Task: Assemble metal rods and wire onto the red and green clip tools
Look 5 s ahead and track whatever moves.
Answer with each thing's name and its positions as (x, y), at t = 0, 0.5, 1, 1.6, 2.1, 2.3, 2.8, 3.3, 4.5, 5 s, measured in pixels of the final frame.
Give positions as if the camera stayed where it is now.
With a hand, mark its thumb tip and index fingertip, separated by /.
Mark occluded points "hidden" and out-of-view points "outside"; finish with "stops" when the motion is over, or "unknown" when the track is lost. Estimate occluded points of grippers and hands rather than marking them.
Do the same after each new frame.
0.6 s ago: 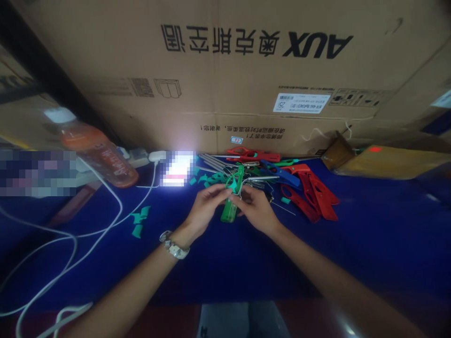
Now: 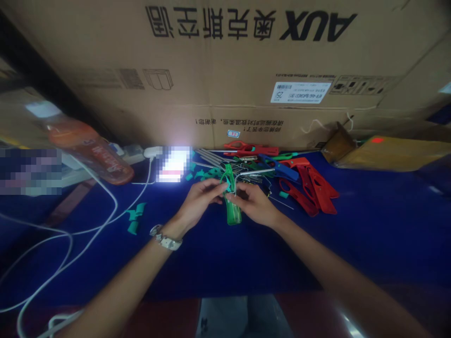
silver metal rod with wire: (256, 172) (253, 170) (249, 169) (246, 168) stops
small teal plastic piece: (229, 188) (229, 187) (227, 187) (228, 186) (224, 177) (216, 175) hidden hidden (225, 188) (225, 190)
left hand: (229, 186)/(228, 188) (229, 187)/(226, 189) (229, 193)/(223, 190) (226, 185)/(217, 176) (226, 183)/(223, 184) (220, 180)/(216, 182) (226, 190)/(224, 190) (226, 191)/(225, 189) (224, 191)/(224, 192) (228, 187)/(220, 193)
right hand: (222, 197)/(228, 200) (221, 198)/(225, 202) (221, 200)/(230, 205) (225, 197)/(228, 203) (226, 198)/(237, 203) (225, 198)/(237, 203) (226, 198)/(233, 203) (226, 197)/(235, 203) (226, 198)/(237, 204) (224, 197)/(228, 202)

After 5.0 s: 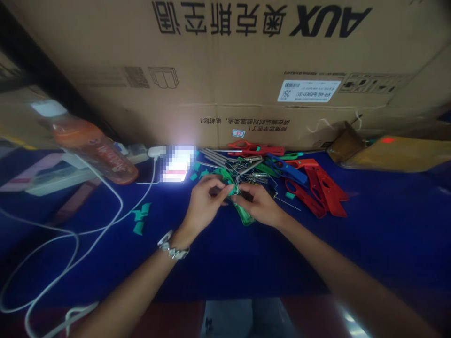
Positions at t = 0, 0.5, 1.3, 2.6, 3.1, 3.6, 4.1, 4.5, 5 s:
green translucent lighter body: (241, 206) (240, 206) (241, 208) (239, 193) (239, 193) (240, 194) (241, 196) (243, 204) (243, 203)
left hand: (234, 188)/(226, 193) (235, 186)/(231, 183) (233, 189)/(227, 195) (235, 190)/(228, 196) (235, 188)/(216, 183) (235, 189)/(229, 188) (237, 193)/(237, 189) (242, 195)/(238, 193) (238, 198)/(237, 195)
right hand: (231, 198)/(234, 203) (230, 197)/(233, 203) (230, 199)/(233, 204) (234, 202)/(224, 184) (234, 201)/(226, 182) (235, 202)/(227, 181) (235, 203)/(225, 186) (238, 186)/(236, 191) (233, 185)/(239, 193)

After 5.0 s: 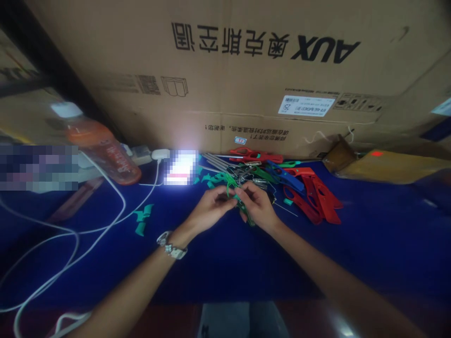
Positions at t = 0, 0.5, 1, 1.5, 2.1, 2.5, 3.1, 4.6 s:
green translucent lighter body: (244, 207) (246, 205) (246, 204) (243, 203) (243, 206) (237, 206) (238, 209) (234, 200)
silver metal rod with wire: hidden hidden hidden hidden hidden (262, 180) (264, 159) (254, 157)
small teal plastic piece: (237, 198) (242, 193) (242, 189) (241, 186) (240, 189) (235, 189) (238, 192) (236, 184)
left hand: (240, 201)/(239, 199) (245, 216)/(242, 192) (251, 221)/(242, 188) (245, 219)/(239, 185) (246, 223)/(239, 186) (242, 223)/(235, 184) (242, 226)/(236, 187) (238, 216)/(235, 178)
right hand: (236, 189)/(240, 197) (241, 183)/(247, 191) (243, 181)/(246, 188) (237, 196)/(240, 186) (246, 187)/(243, 187) (267, 175)/(247, 181) (252, 164)/(252, 170) (234, 173)/(240, 172)

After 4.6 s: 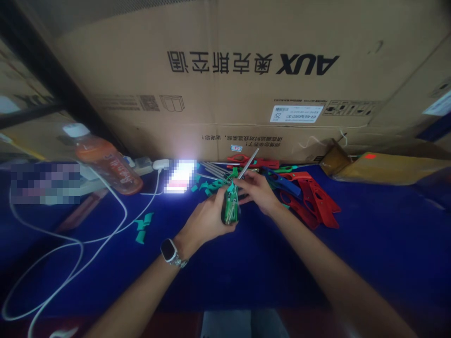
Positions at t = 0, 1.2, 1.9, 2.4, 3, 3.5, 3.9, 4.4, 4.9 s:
silver metal rod with wire: (248, 164) (246, 157) (250, 158) (253, 159) (252, 159) (252, 159) (250, 158) (243, 157) (236, 153)
left hand: (235, 222)/(231, 185) (236, 200)/(232, 201) (233, 201)/(225, 184) (230, 202)/(227, 185) (229, 202)/(228, 187) (230, 203)/(228, 185) (230, 203)/(228, 187) stops
right hand: (229, 181)/(236, 179) (233, 182)/(232, 179) (229, 184)/(231, 180) (229, 184)/(231, 180) (228, 184)/(232, 180) (229, 188)/(230, 183) (228, 187)/(232, 168) (230, 178)/(231, 169) (229, 167)/(227, 161)

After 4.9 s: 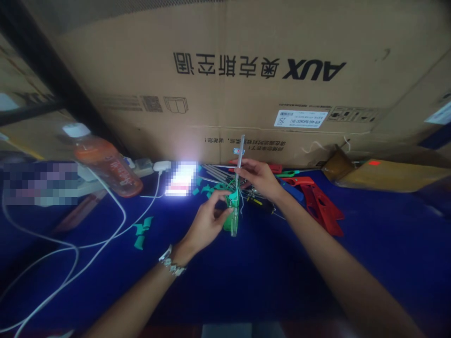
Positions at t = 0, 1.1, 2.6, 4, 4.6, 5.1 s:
green translucent lighter body: (231, 216) (231, 215) (232, 217) (223, 203) (223, 205) (219, 200)
silver metal rod with wire: (240, 158) (243, 154) (244, 160) (258, 154) stops
left hand: (232, 209)/(232, 195) (230, 208)/(231, 196) (236, 221)/(233, 198) (226, 205)/(226, 201) (224, 204)/(228, 203) (226, 201)/(214, 189)
right hand: (233, 171)/(231, 165) (236, 164)/(237, 164) (238, 168)/(237, 166) (246, 161)/(248, 162) stops

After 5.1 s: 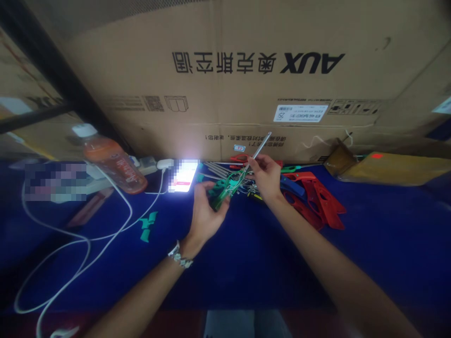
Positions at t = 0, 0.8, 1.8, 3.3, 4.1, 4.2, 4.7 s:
green translucent lighter body: (220, 195) (224, 195) (227, 201) (227, 201) (223, 200) stops
left hand: (226, 196)/(215, 184) (237, 200)/(231, 198) (231, 207)/(234, 199) (229, 217)/(235, 200) (229, 204)/(226, 203) (230, 203)/(227, 202) (233, 203)/(218, 198)

